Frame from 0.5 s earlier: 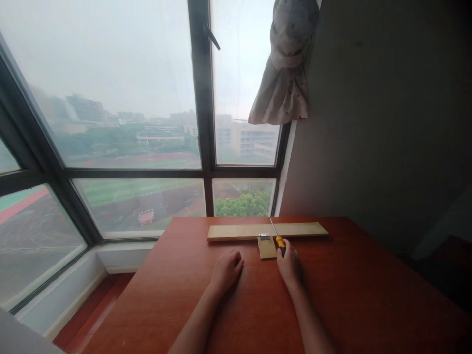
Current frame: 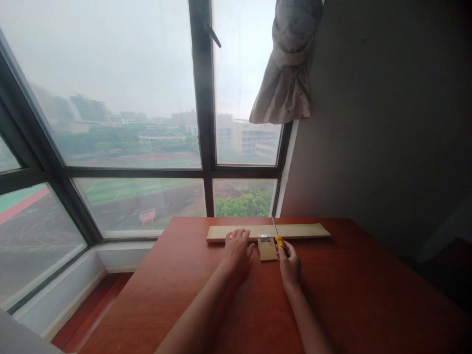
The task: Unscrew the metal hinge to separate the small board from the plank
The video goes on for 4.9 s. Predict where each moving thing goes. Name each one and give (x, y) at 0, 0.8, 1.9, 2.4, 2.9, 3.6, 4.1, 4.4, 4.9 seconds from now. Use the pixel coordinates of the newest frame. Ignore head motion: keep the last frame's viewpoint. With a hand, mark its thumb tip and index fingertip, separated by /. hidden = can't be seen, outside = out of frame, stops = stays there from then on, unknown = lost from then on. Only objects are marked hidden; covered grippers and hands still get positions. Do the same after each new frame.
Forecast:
yellow and black screwdriver: (280, 241) hidden (279, 242) (271, 259) (276, 276) (280, 284) (268, 274) (253, 260) (254, 260)
long wooden plank with hinge: (268, 232) (265, 236) (245, 261) stops
small wooden board: (268, 251) (266, 256) (243, 292) (246, 292) stops
left hand: (252, 246)/(251, 234) (250, 246)/(249, 232) (219, 273)/(223, 257) (235, 292)/(233, 280) stops

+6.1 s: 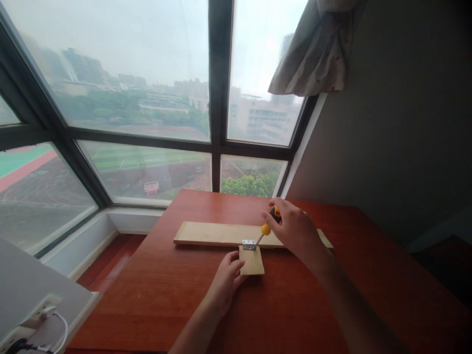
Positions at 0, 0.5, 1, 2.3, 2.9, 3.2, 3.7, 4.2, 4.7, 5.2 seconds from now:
right hand: (268, 213)/(268, 207) (269, 214)/(270, 207) (265, 217)/(264, 208) (266, 221)/(264, 208) (267, 217)/(265, 206) (270, 223)/(265, 208) (271, 222)/(268, 208) (279, 221)/(274, 208) (283, 222)/(278, 210) (284, 222)/(278, 212)

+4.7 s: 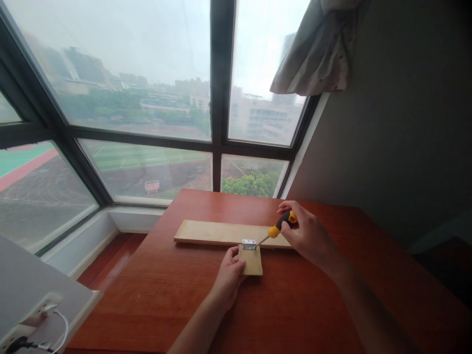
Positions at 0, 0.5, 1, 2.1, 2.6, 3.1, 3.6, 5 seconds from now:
right hand: (284, 222)/(279, 211) (286, 222)/(280, 213) (288, 220)/(284, 214) (291, 219)/(288, 218) (290, 220)/(288, 217) (293, 225)/(285, 211) (291, 220)/(287, 214) (298, 226)/(293, 211)

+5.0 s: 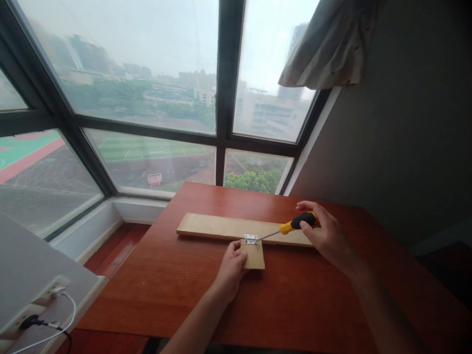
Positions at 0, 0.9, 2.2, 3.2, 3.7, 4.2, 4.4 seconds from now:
right hand: (302, 222)/(298, 208) (294, 221)/(293, 206) (286, 213)/(283, 203) (290, 212)/(285, 205) (292, 216)/(286, 201) (291, 210)/(289, 204) (295, 215)/(290, 202)

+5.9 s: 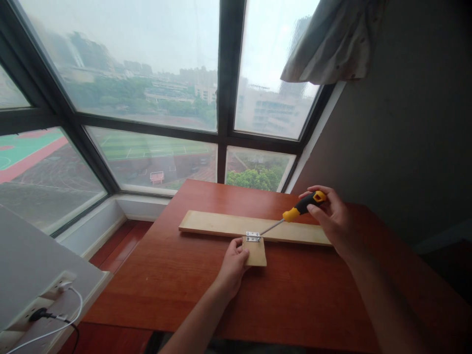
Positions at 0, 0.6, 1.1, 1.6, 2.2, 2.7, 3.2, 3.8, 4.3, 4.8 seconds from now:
yellow and black screwdriver: (291, 215) (273, 233) (266, 240) (265, 239) (265, 239) (265, 238) (270, 237) (292, 256) (302, 221) (271, 221)
small metal screw: (260, 237) hidden hidden hidden hidden hidden hidden (281, 254) stops
right hand: (309, 207)/(309, 193) (262, 230)/(267, 235) (261, 241)/(260, 240) (259, 239)/(257, 238) (261, 239)/(261, 239) (264, 239)/(261, 240) (267, 236)/(266, 238) (288, 256)/(285, 255) (292, 220)/(286, 215) (276, 195)/(274, 196)

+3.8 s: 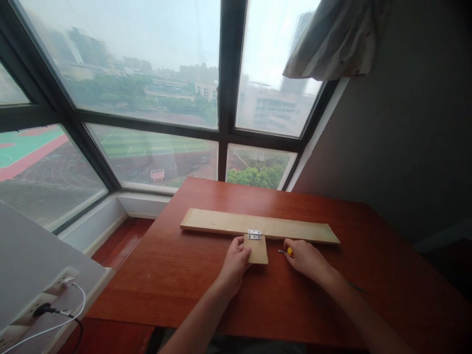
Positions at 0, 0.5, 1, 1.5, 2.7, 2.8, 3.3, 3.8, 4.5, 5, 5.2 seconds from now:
yellow and black screwdriver: (294, 254) (305, 219) (274, 219) (267, 220) (260, 223) (261, 223) (269, 223) stops
right hand: (289, 253)/(287, 253) (295, 218)/(288, 213) (279, 192)/(277, 194) (271, 196)/(269, 197) (257, 206)/(260, 200) (259, 210)/(267, 205) (276, 215)/(272, 203) (275, 217)/(268, 203) (275, 217)/(266, 199) (273, 214)/(269, 200) (276, 216)/(269, 201)

